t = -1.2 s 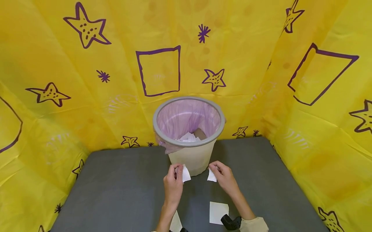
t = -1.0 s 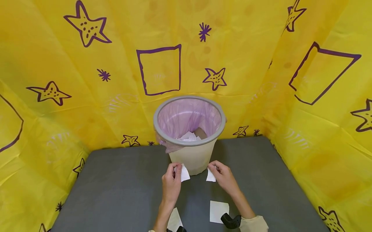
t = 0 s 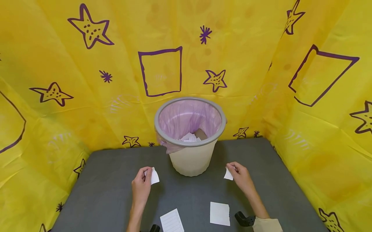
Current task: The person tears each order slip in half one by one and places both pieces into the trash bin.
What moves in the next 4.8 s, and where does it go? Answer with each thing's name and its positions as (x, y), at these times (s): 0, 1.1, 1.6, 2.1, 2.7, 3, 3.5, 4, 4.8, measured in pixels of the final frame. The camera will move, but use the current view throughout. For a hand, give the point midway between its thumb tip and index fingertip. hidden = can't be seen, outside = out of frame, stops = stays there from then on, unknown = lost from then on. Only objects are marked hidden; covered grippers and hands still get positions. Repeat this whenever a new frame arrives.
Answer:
white paper slip: (154, 177) (144, 146) (147, 128) (174, 120) hidden hidden hidden hidden hidden
torn half of white paper slip: (229, 174) (229, 145) (230, 129) (205, 121) hidden hidden hidden hidden hidden
left hand: (148, 171) (138, 139) (142, 119) (171, 112) (161, 116) (146, 128) (142, 149) (149, 159) unknown
right hand: (225, 168) (226, 138) (225, 120) (200, 112) (214, 114) (227, 118) (235, 140) (233, 152) unknown

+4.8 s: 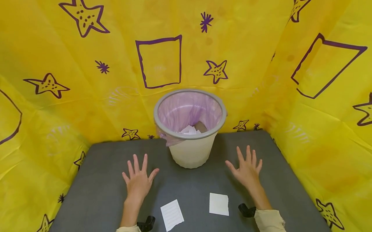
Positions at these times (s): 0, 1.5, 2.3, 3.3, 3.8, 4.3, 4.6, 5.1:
lined white paper slip: (172, 215) (172, 215) (172, 215) (172, 215) (173, 215) (178, 216) (183, 208) (185, 203)

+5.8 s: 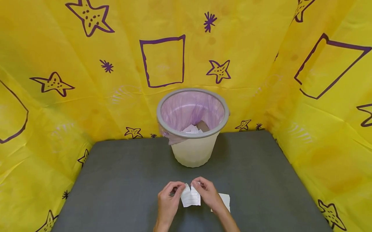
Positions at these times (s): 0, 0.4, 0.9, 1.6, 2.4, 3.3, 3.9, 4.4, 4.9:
lined white paper slip: (190, 196) (179, 194) (166, 194) (158, 188) (142, 162) (142, 136) (164, 120) (184, 119) hidden
torn half of lined paper slip: hidden (203, 187) (215, 185) (229, 177) (243, 156) (240, 136) (216, 118) (201, 118) hidden
left hand: (182, 188) (174, 185) (162, 184) (152, 179) (137, 153) (137, 124) (162, 107) (182, 106) (180, 104)
right hand: (190, 186) (199, 178) (213, 178) (228, 170) (242, 149) (239, 125) (212, 107) (197, 109) (201, 105)

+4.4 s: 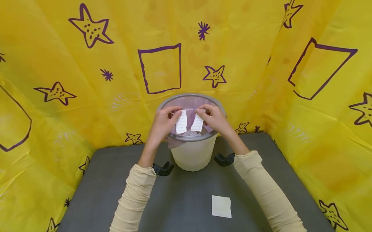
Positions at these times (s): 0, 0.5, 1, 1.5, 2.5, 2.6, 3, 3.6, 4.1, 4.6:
left hand: (179, 110) (178, 108) (156, 114) (140, 136) (154, 159) (157, 161) (182, 174) (197, 183) (206, 192) (213, 200)
right hand: (194, 112) (197, 108) (218, 109) (238, 124) (227, 149) (226, 151) (216, 173) (212, 183) (215, 193) (216, 199)

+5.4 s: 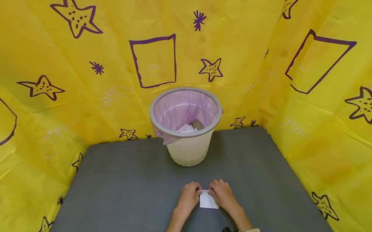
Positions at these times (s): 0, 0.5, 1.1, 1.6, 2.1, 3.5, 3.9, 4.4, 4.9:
square white paper slip: (209, 199) (197, 197) (199, 197) (200, 193) (196, 170) (140, 154) (125, 146) (127, 123) (158, 110)
torn half of square paper slip: hidden hidden hidden hidden hidden (232, 143) (241, 134) (237, 117) (214, 109)
left hand: (200, 194) (194, 191) (195, 190) (193, 187) (187, 165) (131, 145) (115, 136) (117, 113) (150, 99)
right hand: (207, 194) (197, 192) (197, 189) (198, 185) (195, 162) (230, 134) (240, 126) (235, 107) (210, 98)

